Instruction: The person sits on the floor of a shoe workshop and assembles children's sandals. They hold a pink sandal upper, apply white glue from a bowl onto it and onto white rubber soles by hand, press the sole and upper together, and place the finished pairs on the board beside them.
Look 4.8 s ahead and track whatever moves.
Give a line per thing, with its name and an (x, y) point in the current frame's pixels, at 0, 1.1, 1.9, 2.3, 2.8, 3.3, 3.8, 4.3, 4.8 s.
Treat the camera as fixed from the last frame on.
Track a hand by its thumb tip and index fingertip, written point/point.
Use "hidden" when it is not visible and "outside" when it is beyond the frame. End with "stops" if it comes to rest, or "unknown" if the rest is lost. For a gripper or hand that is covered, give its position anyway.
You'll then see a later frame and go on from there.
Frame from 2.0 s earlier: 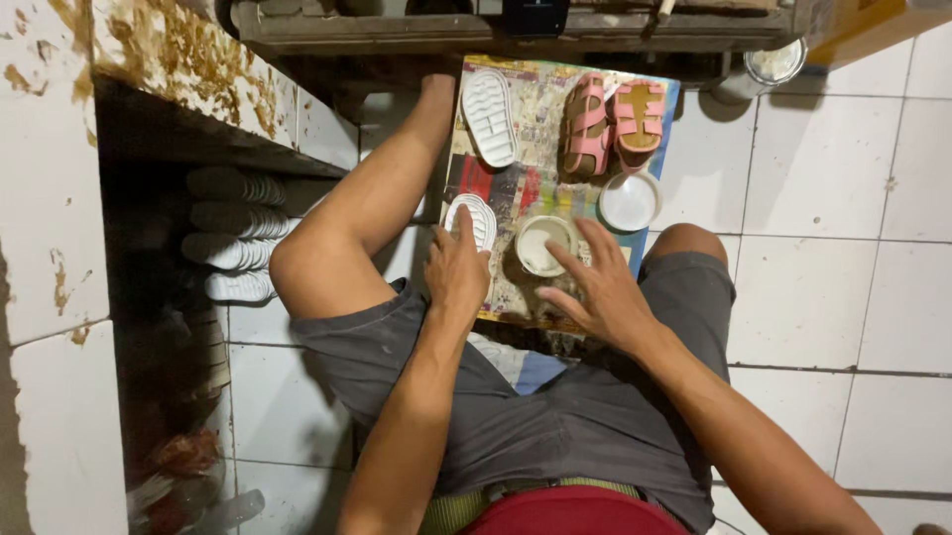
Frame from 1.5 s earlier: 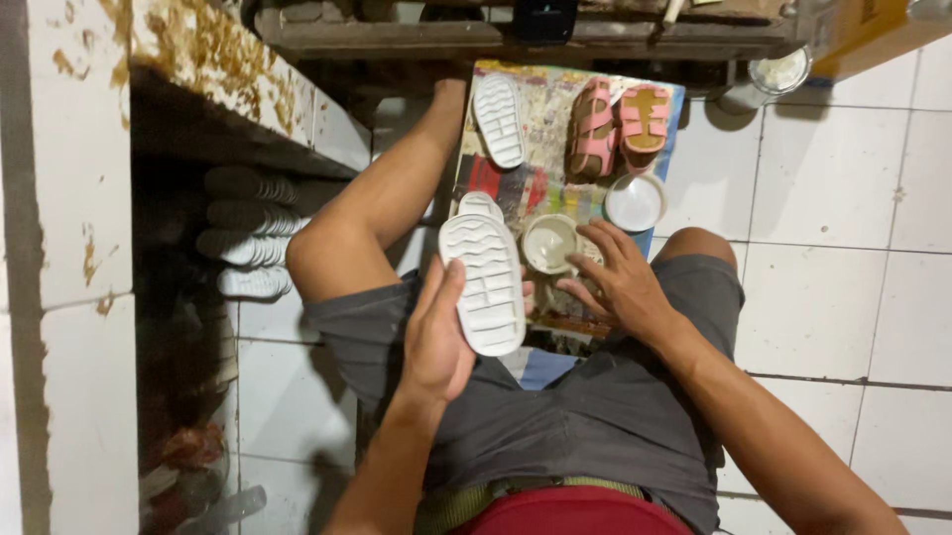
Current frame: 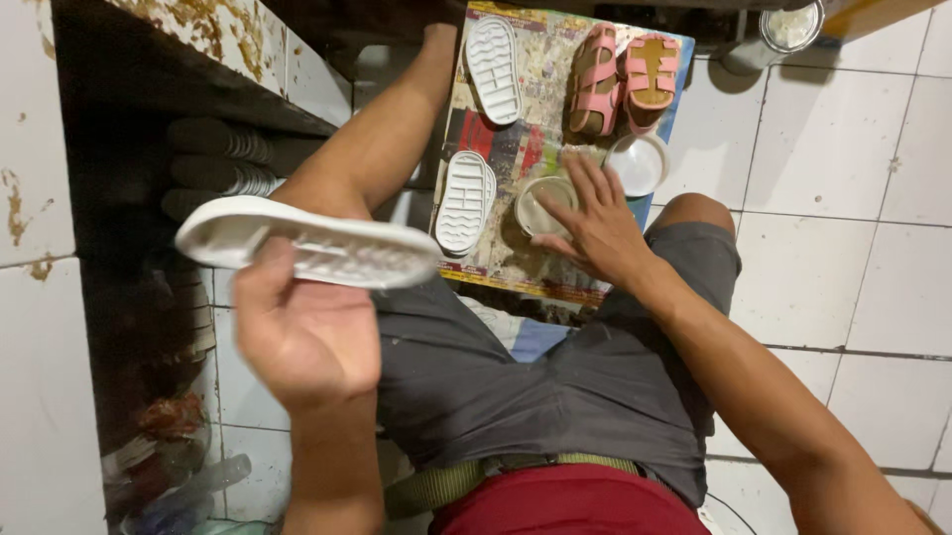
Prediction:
white rubber sole: (309, 244) (541, 306) (477, 261) (486, 260) (504, 299) (516, 311) (533, 335) (520, 328) (579, 188)
left hand: (305, 261)/(308, 226) (554, 330)/(535, 243) (507, 290)/(438, 222) (500, 290)/(483, 226) (479, 283)/(508, 245) (478, 280)/(517, 247) (506, 347)/(507, 283) (480, 305)/(510, 272) (536, 141)/(517, 107)
right hand: (541, 243)/(544, 196) (626, 417)/(585, 314) (565, 386)/(555, 300) (575, 395)/(539, 325) (523, 428)/(511, 324) (508, 407)/(500, 307) (549, 379)/(549, 277) (513, 376)/(513, 292) (586, 248)/(645, 185)

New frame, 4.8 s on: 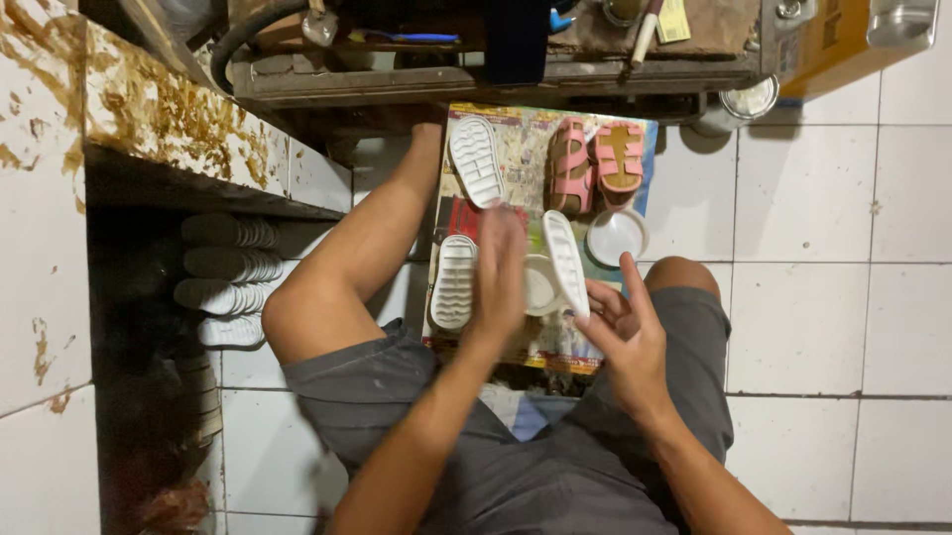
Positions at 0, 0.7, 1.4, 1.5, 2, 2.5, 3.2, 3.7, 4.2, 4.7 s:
white rubber sole: (476, 160) (457, 165) (459, 167) (460, 166) (460, 178) stops
white rubber sole: (565, 263) (504, 167) stops
white rubber sole: (452, 281) (452, 281) (452, 281) (452, 281) (452, 281) (460, 267) (467, 341) (525, 428) (549, 396) (432, 347)
left hand: (520, 225)/(502, 192) (488, 201)/(435, 143) (484, 205)/(441, 151) (482, 203)/(437, 150) (534, 319)/(528, 256) (468, 285)/(459, 225) (469, 343)/(467, 301) (534, 445)/(541, 374) (543, 408)/(524, 338) (414, 345)/(388, 308)
right hand: (578, 321)/(629, 256) (497, 244)/(543, 161) (498, 230)/(529, 152) (504, 247)/(535, 173) (582, 359)/(561, 257) (565, 316)/(574, 275) (546, 314)/(550, 284) outside/(566, 413) (603, 502)/(583, 402) (547, 355)/(538, 317)

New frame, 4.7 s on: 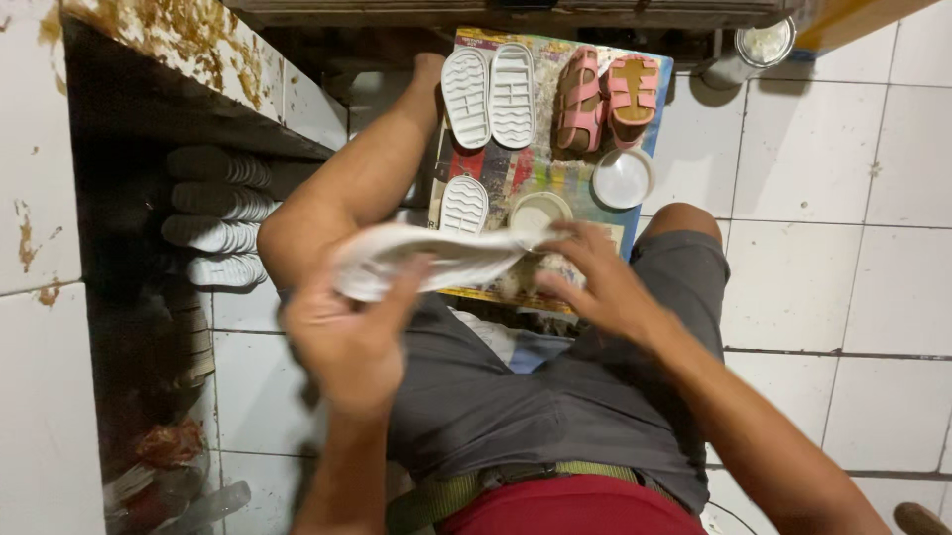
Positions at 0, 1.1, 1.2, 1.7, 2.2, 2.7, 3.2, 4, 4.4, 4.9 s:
white rubber sole: (439, 259) (559, 347) (537, 318) (562, 283) (506, 251) (532, 274) (493, 268) (518, 334) (502, 270) (489, 90)
left hand: (419, 259)/(393, 220) (552, 363)/(548, 280) (546, 348)/(540, 268) (551, 308)/(536, 227) (526, 290)/(490, 220) (490, 271)/(523, 223) (456, 253)/(487, 203) (481, 330)/(506, 285) (470, 248)/(509, 240) (442, 41)/(431, 29)
right hand: (547, 292)/(539, 257) (608, 401)/(577, 304) (593, 389)/(570, 304) (580, 400)/(576, 303) (565, 432)/(545, 338) (521, 397)/(527, 282) (499, 417)/(497, 310) (520, 371)/(516, 278) (586, 311)/(563, 250) (514, 48)/(539, 28)

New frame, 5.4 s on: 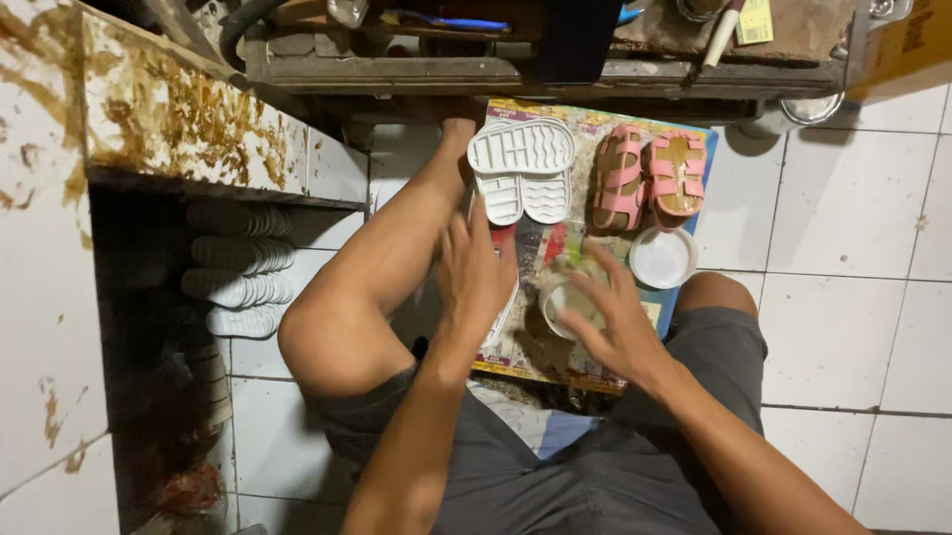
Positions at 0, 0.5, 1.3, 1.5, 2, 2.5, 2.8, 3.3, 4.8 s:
white rubber sole: (503, 308) (517, 313) outside outside (462, 497) (560, 485) (601, 529) (637, 494) (546, 433)
left hand: (510, 235)/(474, 186) (501, 286)/(501, 263) (594, 512)/(589, 421) (598, 487)/(584, 410) (452, 404)/(420, 349) (554, 470)/(550, 399) (599, 512)/(603, 428) (592, 466)/(577, 394) (524, 404)/(540, 347)
right hand: (552, 311)/(559, 254) (577, 342)/(588, 316) outside/(625, 493) (633, 521)/(615, 412) (568, 360)/(570, 310) (634, 449)/(622, 390) outside/(622, 483) outside/(624, 431) (543, 503)/(543, 389)

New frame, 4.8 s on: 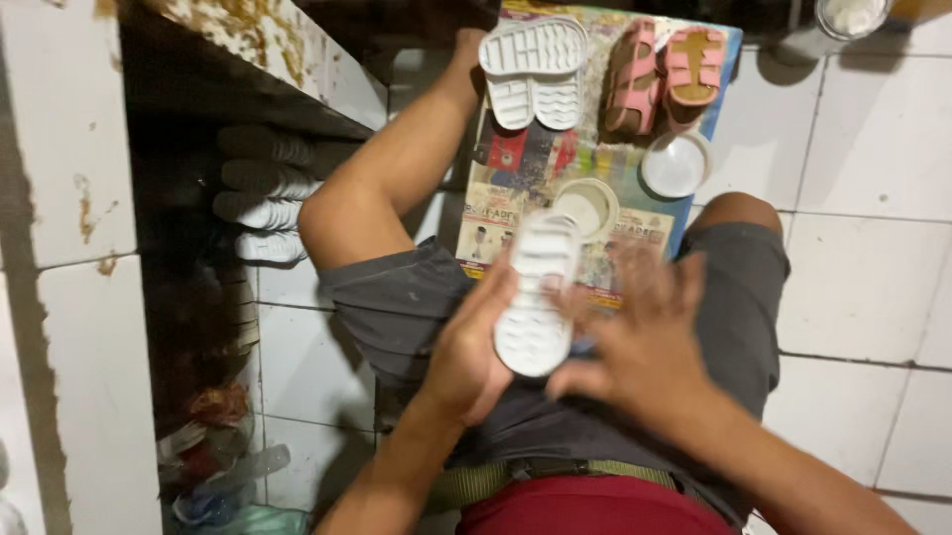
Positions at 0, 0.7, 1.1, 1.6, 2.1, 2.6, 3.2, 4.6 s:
white rubber sole: (537, 294) (567, 324) (547, 318) (532, 149) (532, 101) stops
left hand: (520, 282)/(540, 237) (530, 327)/(542, 270) (505, 299)/(540, 261) (485, 122)/(476, 102) (497, 91)/(474, 73) (501, 115)/(473, 89) (482, 105)/(474, 108) outside
right hand: (536, 380)/(541, 273) (576, 368)/(578, 266) (569, 367)/(561, 288) (581, 148)/(597, 113) (568, 117)/(602, 69) (552, 131)/(593, 72) (578, 180)/(610, 119) (716, 249)/(707, 253)

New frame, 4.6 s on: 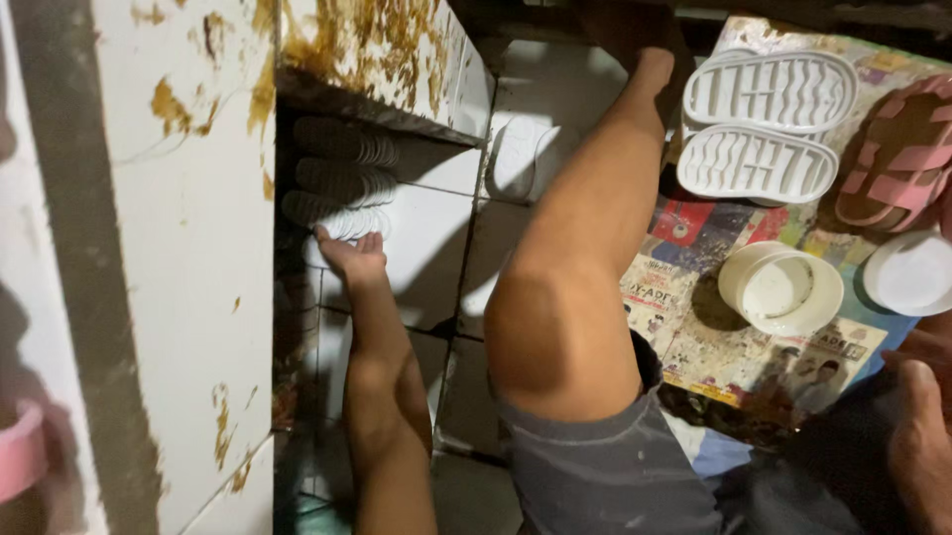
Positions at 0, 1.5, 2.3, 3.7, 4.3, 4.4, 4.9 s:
white rubber sole: (351, 226) (638, 260) (676, 332) outside (644, 455) (681, 475) outside
stack of white rubber soles: (351, 235) (650, 277) hidden (750, 370) stops
left hand: outside (634, 284)/(633, 253) (691, 365)/(684, 315) outside (633, 455)/(640, 369) (694, 519)/(685, 392) outside/(908, 529)
right hand: (913, 365)/(891, 361) (792, 334)/(839, 282) (743, 325)/(777, 303) outside (748, 324)/(771, 299) (786, 359)/(810, 342) outside

